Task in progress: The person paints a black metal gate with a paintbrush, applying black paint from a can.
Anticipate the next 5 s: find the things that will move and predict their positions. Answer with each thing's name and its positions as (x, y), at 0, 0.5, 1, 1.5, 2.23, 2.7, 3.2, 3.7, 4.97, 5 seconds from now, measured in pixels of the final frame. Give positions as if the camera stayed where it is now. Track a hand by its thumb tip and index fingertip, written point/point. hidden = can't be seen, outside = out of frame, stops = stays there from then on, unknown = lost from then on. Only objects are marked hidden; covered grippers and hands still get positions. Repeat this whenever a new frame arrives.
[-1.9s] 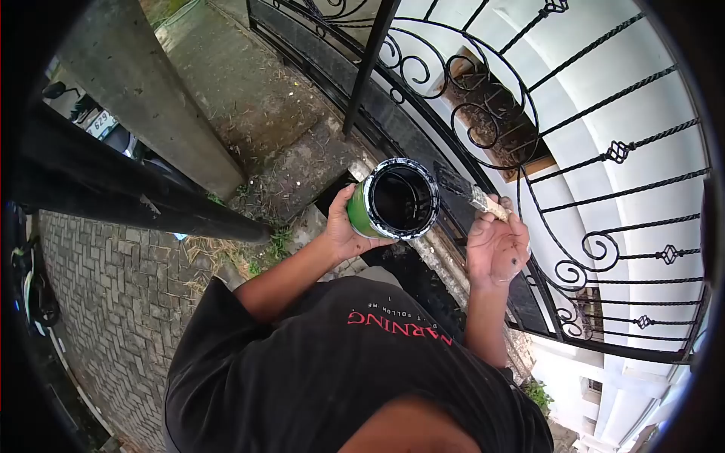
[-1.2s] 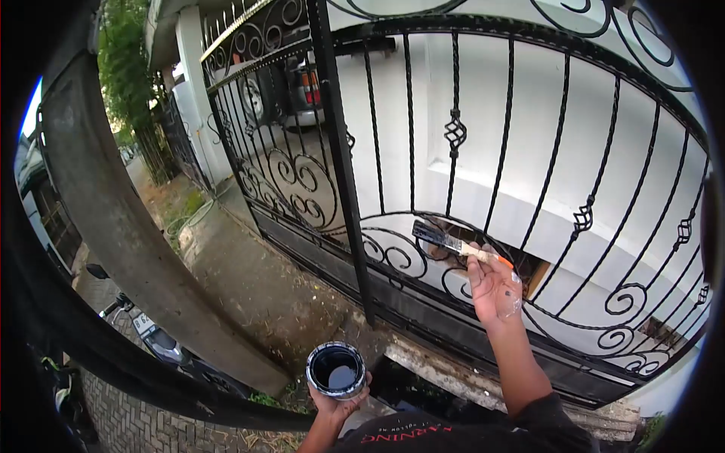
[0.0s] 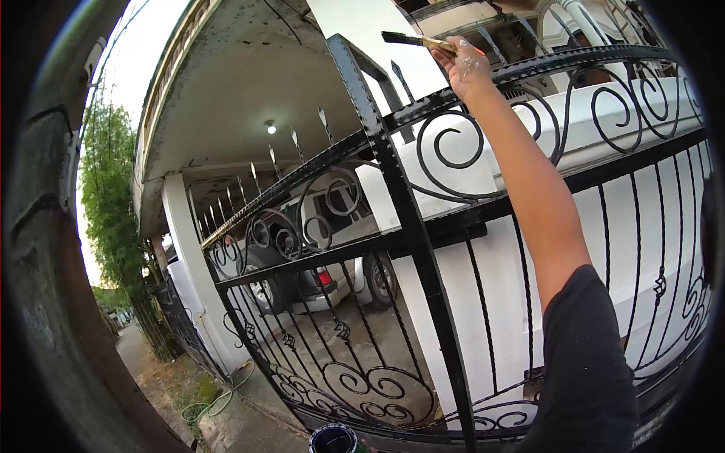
green and blue paint can: (336, 443) (329, 420) (331, 385) (341, 368) (346, 373) (358, 369) (361, 363) (367, 353) stops
orange-tipped paintbrush: (432, 44) (390, 27) (376, 37) (370, 34) (374, 47) (376, 50) (402, 86) (405, 76) (441, 102) (439, 97)
left hand: (331, 438)/(358, 426) (328, 424)/(352, 411) (331, 401)/(355, 388) (337, 393)/(362, 379) (345, 394)/(371, 378) (343, 390)/(372, 374) (344, 369)/(381, 354) (352, 360)/(385, 348) stops
right hand: (448, 36)/(445, 41) (401, 21)/(398, 22) (383, 25)/(380, 29) (380, 18)/(381, 27) (381, 30)/(379, 37) (376, 27)/(378, 34) (402, 70)/(404, 79) (408, 61)/(411, 67) (448, 92)/(447, 103) (447, 83)/(446, 94)

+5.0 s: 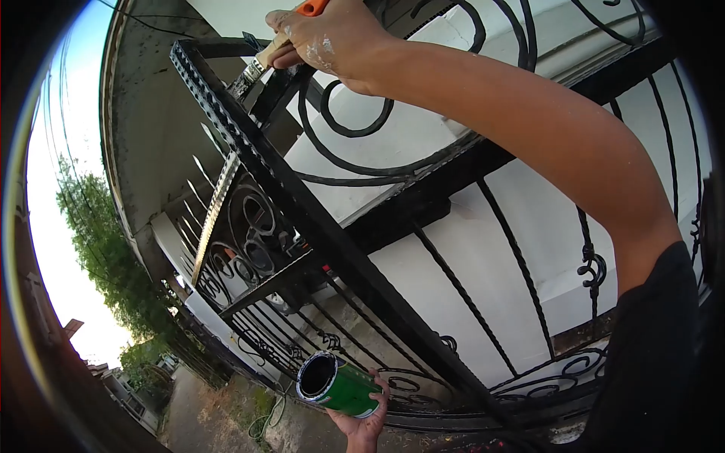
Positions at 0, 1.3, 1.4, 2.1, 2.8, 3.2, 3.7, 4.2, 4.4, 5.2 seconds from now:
green and blue paint can: (338, 385) (334, 386) (334, 386) (327, 412) (338, 387) (342, 388) (378, 418) (414, 403) (406, 400) (401, 403)
orange-tipped paintbrush: (272, 52) (263, 76) (237, 59) (211, 59) (340, 159) (376, 195) (489, 297) (470, 269) (365, 152) (375, 215)
left hand: (321, 397)/(356, 373) (318, 398)/(352, 374) (320, 395)/(351, 374) (310, 422)/(330, 403) (322, 395)/(361, 379) (327, 394)/(370, 378) (386, 405)/(406, 393) (416, 391)/(446, 383) (407, 393)/(438, 384) (398, 398)/(428, 387)
right hand: (271, 26)/(286, 41) (239, 72)/(252, 77) (215, 55)/(226, 57) (214, 28)/(211, 34) (348, 147)/(350, 135) (382, 183)/(381, 181) (512, 291)/(506, 296) (493, 284)/(511, 259) (360, 145)/(358, 152) (370, 206)/(371, 211)

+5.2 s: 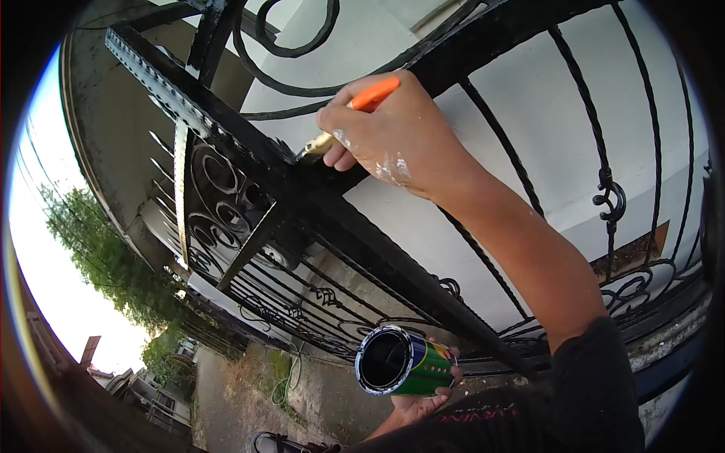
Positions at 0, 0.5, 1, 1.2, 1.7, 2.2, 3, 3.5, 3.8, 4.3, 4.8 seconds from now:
green and blue paint can: (403, 364) (417, 362) (465, 371) (505, 371) (532, 378) (530, 381) (524, 376) (519, 369) (476, 362) (405, 371) (385, 370)
orange-tipped paintbrush: (330, 137) (430, 224) (645, 302) (633, 386) (548, 380) (553, 396) (552, 400) (557, 374) (554, 348) (497, 307) (493, 305)
left hand: (400, 358)/(432, 342) (413, 352)/(445, 338) (451, 343)/(496, 333) (493, 345)/(518, 344) (503, 349)/(541, 344) (497, 349)/(533, 352) (494, 346)/(532, 342) (489, 341)/(527, 348) (481, 341)/(511, 342) (419, 354)/(440, 342) (393, 364)/(411, 348)
right hand: (320, 125)/(325, 134) (435, 208)/(435, 223) (677, 289)/(672, 267) (664, 386)/(677, 344) (537, 386)/(552, 375) (548, 402)/(575, 396) (559, 398)/(582, 401) (585, 361)/(593, 351) (587, 336)/(588, 329) (517, 299)/(522, 297) (501, 299)/(509, 296)

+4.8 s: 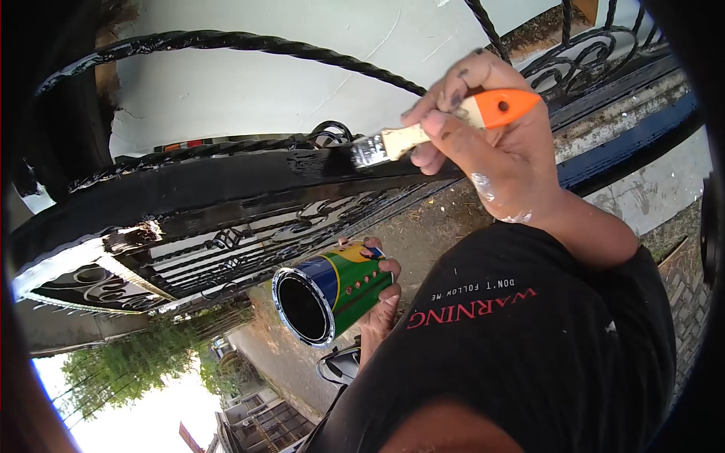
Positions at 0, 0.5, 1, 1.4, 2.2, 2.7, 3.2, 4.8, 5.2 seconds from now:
green and blue paint can: (332, 292) (319, 296) (316, 294) (319, 307) (323, 308) (326, 309) (323, 306) hidden (324, 295)
orange-tipped paintbrush: (413, 136) hidden (203, 84) hidden (308, 15) (429, 132) (377, 87) (485, 142) (481, 138)
left hand: (335, 278)/(342, 242) (316, 283)/(322, 249) (311, 288)/(319, 251) (311, 298)/(318, 259) (324, 290)/(322, 251) (327, 295)/(325, 252) (325, 285)/(325, 245) unknown

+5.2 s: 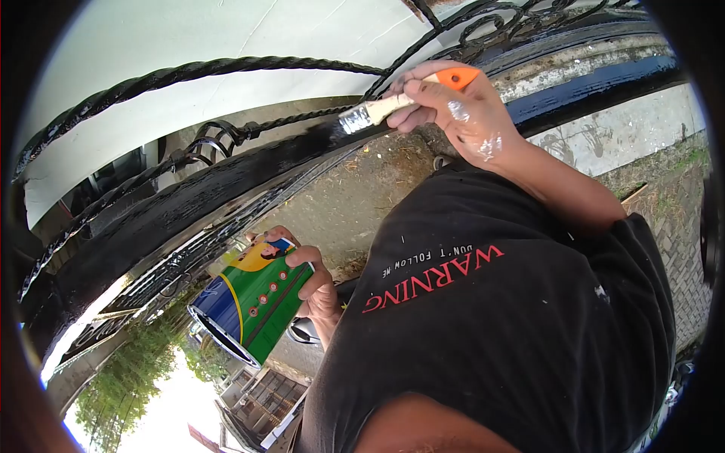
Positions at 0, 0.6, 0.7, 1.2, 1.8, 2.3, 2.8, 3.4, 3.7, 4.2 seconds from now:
green and blue paint can: (249, 301) (252, 301) (255, 300) (257, 299) (258, 299) (259, 298) (260, 301) (267, 296) stops
orange-tipped paintbrush: (391, 106) (359, 124) (325, 126) (400, 107) (411, 101) (432, 102) (425, 114) (430, 111) (435, 106) (435, 109)
right hand: (412, 83)/(393, 85) (364, 112)/(357, 115) (323, 119)/(316, 121) (409, 91)/(402, 94) (414, 94)/(410, 94) (429, 98)/(428, 98) (432, 109)/(426, 106) (434, 112)/(430, 110) (434, 108)/(429, 106) (438, 99)/(437, 100)

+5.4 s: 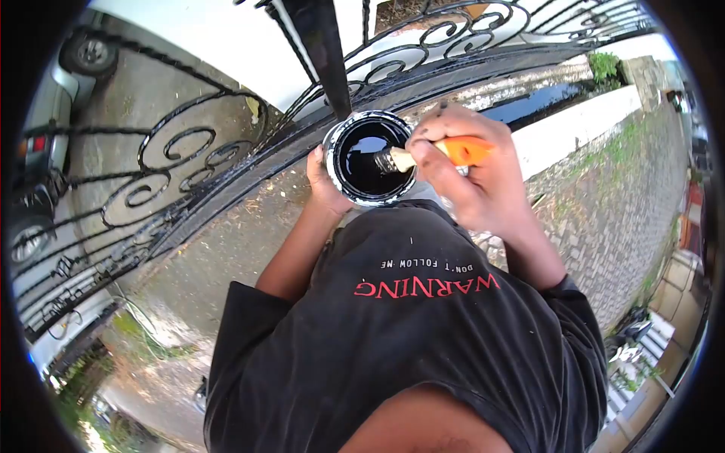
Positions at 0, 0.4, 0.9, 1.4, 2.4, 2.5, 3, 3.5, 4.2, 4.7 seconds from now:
green and blue paint can: (370, 159) (392, 154) (418, 140) (434, 132) (395, 156) (390, 152) (390, 146) (389, 134) stops
orange-tipped paintbrush: (419, 156) (459, 143) (523, 170) (546, 139) (419, 122) (403, 124) (380, 126) (373, 131) (383, 132) (380, 130)
left hand: (315, 144)/(362, 119) (335, 141)/(375, 114) (365, 128)/(397, 105) (387, 119)/(423, 110) (386, 131)/(403, 130) (383, 132)/(396, 129) (372, 135)/(387, 132) (376, 133)/(389, 128) stops
right hand: (423, 153)/(421, 146) (469, 129)/(465, 132) (541, 166)/(538, 162) (574, 128)/(568, 128) (430, 117)/(425, 118) (413, 120)/(408, 121) (378, 123)/(377, 127) stops

